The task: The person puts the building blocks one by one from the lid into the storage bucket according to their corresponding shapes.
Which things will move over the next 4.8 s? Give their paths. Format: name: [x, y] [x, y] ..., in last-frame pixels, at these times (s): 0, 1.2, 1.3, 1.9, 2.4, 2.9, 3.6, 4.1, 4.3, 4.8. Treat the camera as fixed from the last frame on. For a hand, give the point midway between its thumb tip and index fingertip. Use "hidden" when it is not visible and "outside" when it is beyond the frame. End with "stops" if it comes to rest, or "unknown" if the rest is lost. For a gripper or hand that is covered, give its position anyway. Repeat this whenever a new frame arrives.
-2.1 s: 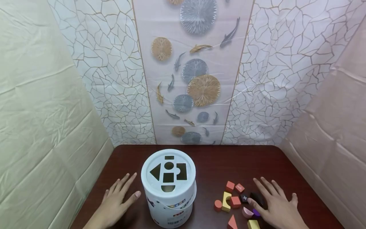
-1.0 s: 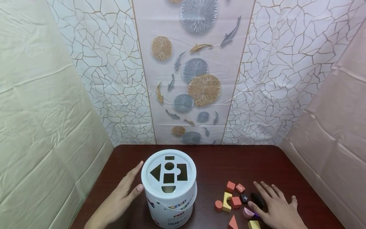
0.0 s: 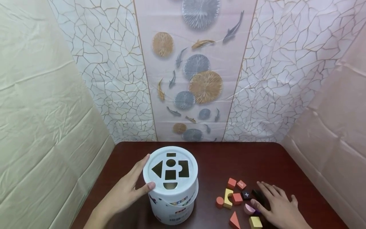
dark triangular block: [257, 196] [257, 196] [257, 196] [257, 196] [260, 197] [263, 199] [264, 197] [257, 188] [253, 184] [243, 181]
right hand: [256, 189] [260, 193] [259, 193] [260, 194] [266, 197] [260, 195] [261, 195] [257, 185] [254, 182] [247, 178]

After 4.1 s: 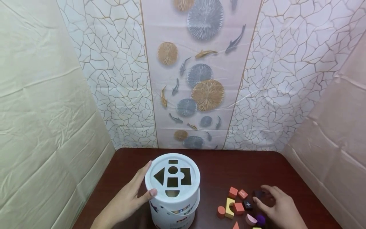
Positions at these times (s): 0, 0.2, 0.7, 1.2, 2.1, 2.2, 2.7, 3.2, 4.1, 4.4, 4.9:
dark triangular block: [259, 196] [255, 192] [246, 188] [237, 183] [221, 178] [220, 177] [211, 175] [200, 174] [191, 171] [187, 171] [180, 171]
right hand: [259, 193] [256, 190] [250, 186] [242, 181] [227, 176] [226, 175] [218, 173] [208, 172] [196, 171] [191, 171] [185, 170]

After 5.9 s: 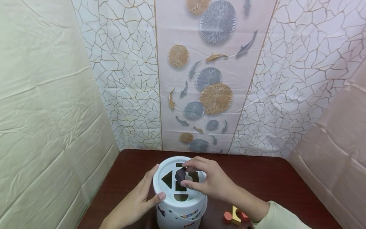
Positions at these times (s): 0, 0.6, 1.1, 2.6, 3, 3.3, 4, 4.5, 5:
dark triangular block: [180, 175] [172, 176] [167, 178] hidden hidden hidden hidden hidden hidden
right hand: [186, 175] [178, 176] [173, 177] [178, 176] [195, 175] [208, 174] [223, 180] [235, 188] [241, 195]

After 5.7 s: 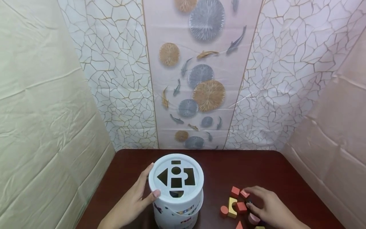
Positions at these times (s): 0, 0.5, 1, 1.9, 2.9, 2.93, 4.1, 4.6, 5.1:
red cube block: [241, 207] [241, 207] [241, 207] [243, 204] [235, 195] [235, 195] [217, 187] [209, 185] [202, 184]
right hand: [245, 199] [244, 208] [244, 209] [244, 203] [236, 191] [236, 190] [219, 180] [212, 178] [205, 177]

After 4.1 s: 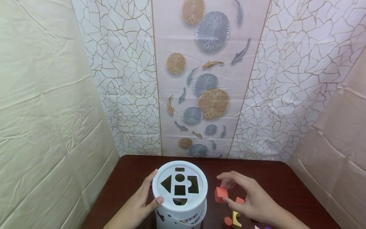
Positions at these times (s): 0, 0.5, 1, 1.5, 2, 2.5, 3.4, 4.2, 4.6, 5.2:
red cube block: [221, 195] [214, 193] [207, 191] [200, 190] [194, 191] [188, 189] [180, 187] [179, 189] hidden hidden
right hand: [224, 187] [216, 185] [209, 184] [203, 183] [196, 184] [191, 183] [184, 182] [182, 184] [181, 184] [185, 185]

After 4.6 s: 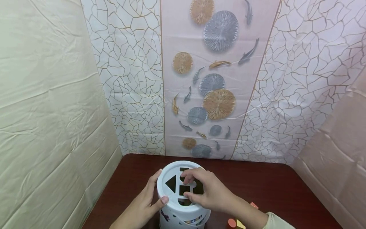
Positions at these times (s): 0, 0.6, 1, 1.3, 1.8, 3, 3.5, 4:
right hand: [187, 184] [191, 186] [204, 185] [214, 186] [233, 191] [248, 199] [240, 211] [241, 222]

